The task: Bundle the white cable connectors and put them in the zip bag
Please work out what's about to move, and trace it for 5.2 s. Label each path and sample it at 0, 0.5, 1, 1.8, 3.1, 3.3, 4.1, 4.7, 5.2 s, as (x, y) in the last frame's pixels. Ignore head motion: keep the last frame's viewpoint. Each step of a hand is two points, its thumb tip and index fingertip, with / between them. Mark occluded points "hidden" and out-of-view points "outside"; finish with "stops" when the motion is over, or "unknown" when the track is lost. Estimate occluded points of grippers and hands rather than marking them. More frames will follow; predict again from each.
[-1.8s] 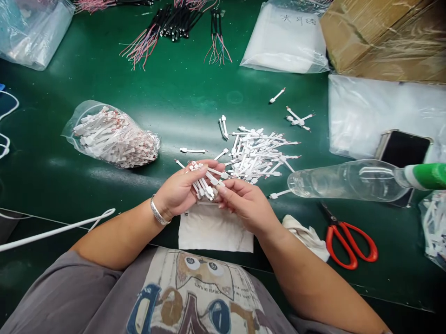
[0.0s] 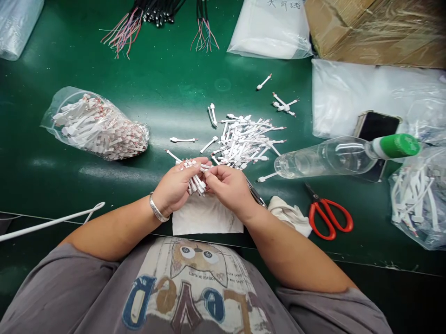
left hand: (201, 163)/(207, 160) (196, 158)/(203, 154) (201, 161)/(207, 156) (204, 164)/(208, 157) (204, 164)/(208, 156) (203, 163)/(207, 156) (204, 164)/(209, 156) (201, 163)/(207, 156) (196, 155)/(205, 150)
right hand: (206, 175)/(207, 183) (213, 165)/(209, 176) (209, 171)/(214, 162) (207, 173)/(211, 162) (208, 172)/(211, 162) (207, 171)/(212, 162) (207, 174)/(210, 162) (207, 170)/(210, 163) (251, 150)/(228, 160)

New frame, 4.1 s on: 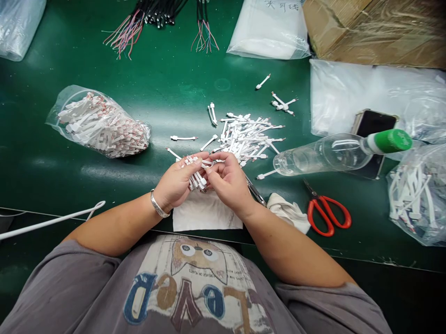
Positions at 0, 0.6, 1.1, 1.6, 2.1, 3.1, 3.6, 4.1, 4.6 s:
bundle of white cable connectors: (198, 175) (197, 174) (195, 166) (196, 165) (194, 165) (193, 163) stops
left hand: (204, 161)/(209, 153) (202, 160)/(207, 153) (197, 152)/(205, 147) (194, 151)/(204, 145) (192, 150)/(204, 143) (191, 148)/(202, 141) (191, 149)/(203, 144) (187, 144)/(198, 138) (187, 145)/(199, 138)
right hand: (207, 171)/(210, 159) (207, 167)/(210, 160) (250, 146)/(227, 157) (220, 155)/(215, 169) (203, 173)/(204, 181) (199, 179)/(199, 182) (203, 172)/(202, 186) (217, 161)/(214, 168) (197, 179)/(199, 188)

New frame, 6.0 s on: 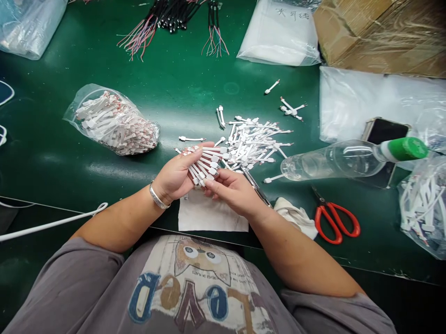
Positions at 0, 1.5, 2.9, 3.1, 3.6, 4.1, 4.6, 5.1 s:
right hand: (206, 182)/(206, 184) (205, 187)/(202, 189) (202, 189)/(203, 194) (203, 192)/(203, 195) (203, 193)/(203, 195) (202, 190)/(202, 192) (200, 185)/(201, 191) (199, 192)/(204, 192)

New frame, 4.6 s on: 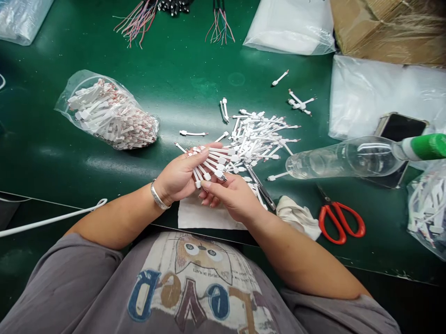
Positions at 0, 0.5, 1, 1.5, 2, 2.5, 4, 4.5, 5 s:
bundle of white cable connectors: (208, 164) (207, 163) (206, 160) (206, 159) (205, 157) (203, 160) (205, 160) (224, 194) (224, 191)
left hand: (208, 150)/(222, 146) (205, 147)/(220, 140) (202, 143)/(218, 134) (204, 148)/(221, 141) (199, 137)/(215, 128) (200, 141)/(218, 135) (200, 141)/(218, 137) (234, 211)/(254, 193) (229, 232)/(258, 174)
right hand: (201, 182)/(202, 188) (200, 190)/(205, 189) (206, 195)/(219, 200) (186, 204)/(188, 172) (216, 186)/(217, 189) (207, 187)/(204, 193) (200, 217)/(192, 220) (245, 162)/(197, 177) (208, 190)/(199, 181)

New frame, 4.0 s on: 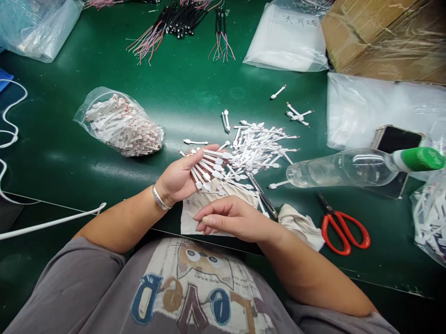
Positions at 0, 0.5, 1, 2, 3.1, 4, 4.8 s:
bundle of white cable connectors: (208, 168) (226, 201) (226, 198) (226, 182) (225, 183) (231, 179) (229, 178)
left hand: (204, 149)/(220, 146) (235, 216)/(255, 200) (231, 238)/(258, 182) (237, 192)/(238, 198) (232, 208)/(233, 206) (225, 172)/(231, 165) (209, 152)/(217, 155)
right hand: (203, 222)/(195, 225) (245, 171)/(200, 183) (210, 196)/(202, 187) (210, 199)/(204, 203) (214, 190)/(201, 193) (216, 184)/(213, 193) (215, 182)/(212, 193)

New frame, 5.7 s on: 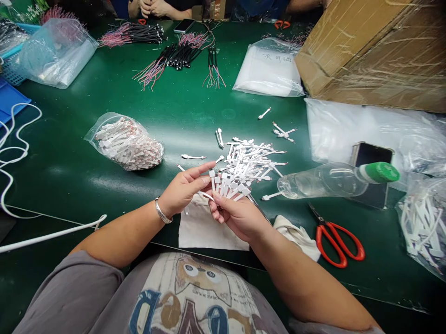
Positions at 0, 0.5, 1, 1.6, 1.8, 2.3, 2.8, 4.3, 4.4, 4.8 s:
bundle of white cable connectors: (226, 188) (224, 192) (223, 198) (222, 197) (224, 192) (216, 194) stops
single white cable connector: (203, 194) (192, 174) (172, 185) (149, 198) stops
left hand: (211, 178)/(216, 163) (193, 160)/(190, 151) (168, 198)/(171, 188) (228, 200)/(231, 178) (225, 192)/(223, 178) (210, 177)/(216, 179) (210, 176)/(216, 180) unknown
right hand: (213, 193)/(209, 195) (209, 195)/(201, 192) (209, 205)/(198, 202) (207, 209)/(207, 219) (210, 204)/(207, 212) (205, 203)/(201, 206) (206, 205)/(199, 205) (204, 211)/(197, 208) stops

